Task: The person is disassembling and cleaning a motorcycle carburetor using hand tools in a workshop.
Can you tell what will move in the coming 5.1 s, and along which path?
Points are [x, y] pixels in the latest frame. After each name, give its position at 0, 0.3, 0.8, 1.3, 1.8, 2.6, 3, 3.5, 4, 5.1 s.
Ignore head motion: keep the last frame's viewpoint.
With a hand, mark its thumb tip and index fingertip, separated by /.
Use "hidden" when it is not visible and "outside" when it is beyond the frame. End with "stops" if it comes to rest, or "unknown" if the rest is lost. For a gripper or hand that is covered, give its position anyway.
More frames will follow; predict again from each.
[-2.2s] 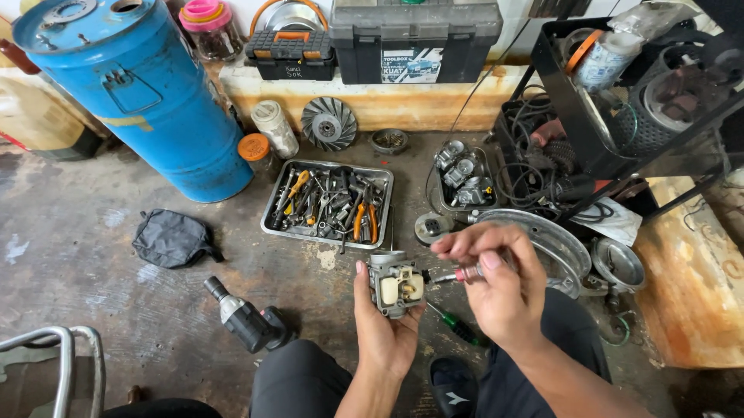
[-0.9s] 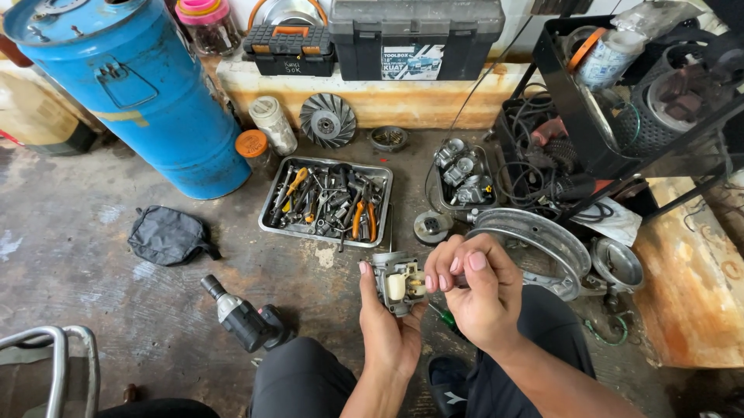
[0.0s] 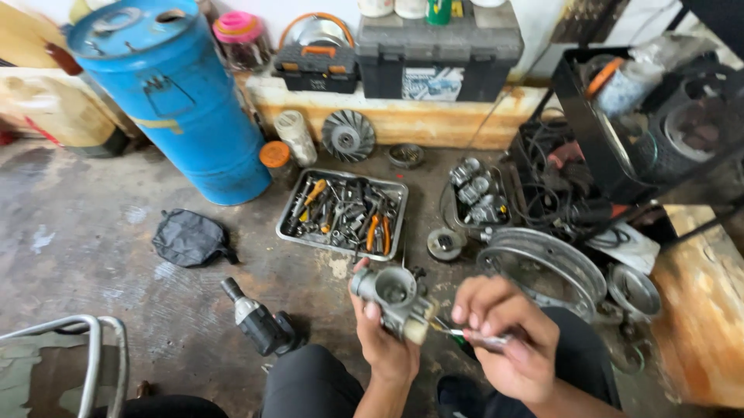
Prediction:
metal carburetor with cream float: [395, 302] [398, 310] [397, 303] [414, 301] [416, 301] [409, 300] [412, 302] [418, 307] [419, 306] [403, 302]
screwdriver with translucent red handle: [479, 338] [481, 344] [500, 328] [476, 304] [475, 308] [465, 304] [461, 312] [468, 312] [472, 311] [454, 291]
left hand: [373, 306]/[366, 259] [374, 322]/[362, 265] [365, 295]/[391, 270] [376, 287]/[409, 282] [380, 286]/[410, 283] [371, 287]/[407, 284] [374, 289]/[404, 285] [381, 296]/[413, 294] [382, 296]/[411, 294] [366, 290]/[396, 285]
right hand: [500, 341]/[486, 337] [511, 337]/[495, 342] [523, 307]/[512, 310] [494, 284]/[480, 294] [490, 288]/[474, 300] [476, 288]/[464, 295] [475, 288]/[466, 301] [478, 286]/[470, 303] [483, 286]/[478, 299] [446, 307]/[471, 268]

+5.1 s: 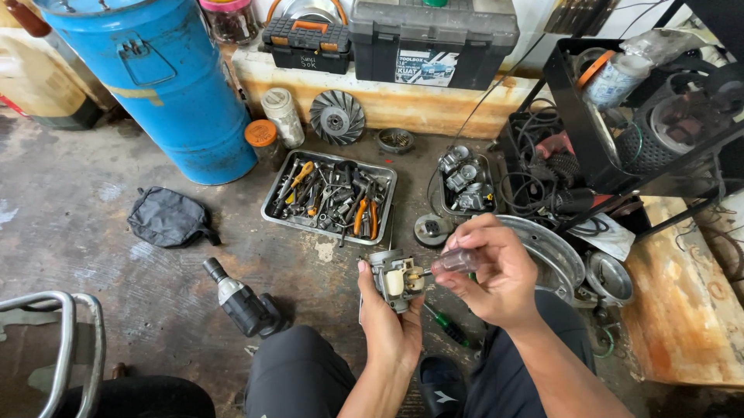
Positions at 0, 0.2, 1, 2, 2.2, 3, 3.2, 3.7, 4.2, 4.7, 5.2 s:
metal carburetor with cream float: [395, 279] [395, 279] [323, 273] [319, 272] [319, 276] [326, 269] [326, 266] [333, 262] [342, 266] [340, 274] [321, 272]
screwdriver with translucent red handle: [452, 264] [454, 268] [422, 247] [403, 289] [400, 295] stops
orange-handled pliers: [367, 209] [367, 209] [367, 209] [367, 209] [367, 209] [364, 210] [367, 213] [397, 190] [416, 241] [414, 271] [416, 265]
left hand: [358, 267]/[388, 263] [357, 267]/[389, 263] [289, 266]/[318, 251] [290, 265]/[313, 266] [289, 269]/[314, 269] [298, 261]/[320, 261] [297, 259]/[321, 258] [303, 255]/[331, 255] [310, 255]/[343, 254] [306, 260]/[340, 258] [299, 257]/[311, 262]
right hand: [440, 281]/[467, 244] [434, 276]/[441, 253] [420, 253]/[418, 235] [383, 263]/[386, 261] [375, 234]/[377, 229] [367, 214]/[372, 218] [373, 215]/[375, 227] [393, 195]/[392, 192] [421, 251]/[427, 249] [436, 273]/[435, 272] [443, 267]/[441, 263]

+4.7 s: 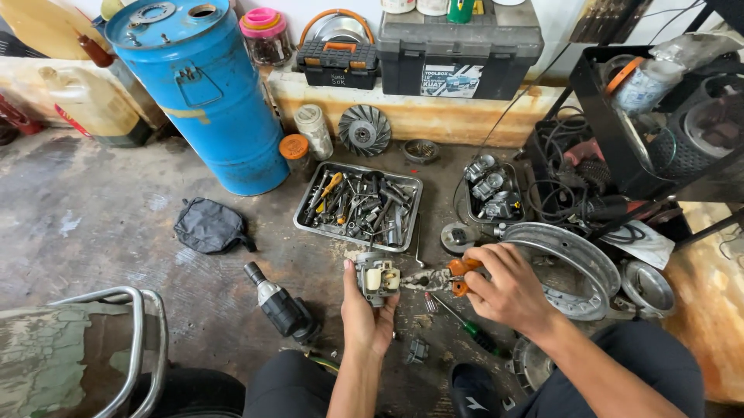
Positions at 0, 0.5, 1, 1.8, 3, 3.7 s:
metal carburetor with cream float: [377, 279] [359, 276] [380, 277] [366, 279] [358, 320] [353, 309]
orange-handled pliers: [449, 276] [451, 271] [447, 272] [416, 264] [374, 302] [374, 302]
left hand: [344, 265]/[376, 263] [339, 262]/[348, 267] [350, 262]/[380, 263] [342, 262]/[356, 281] [352, 308]/[340, 318] [369, 312]/[341, 305]
right hand: [471, 279]/[470, 277] [478, 273]/[476, 269] [471, 272]/[470, 269] [428, 286]/[428, 274] [407, 292]/[409, 289] [399, 283]/[401, 281]

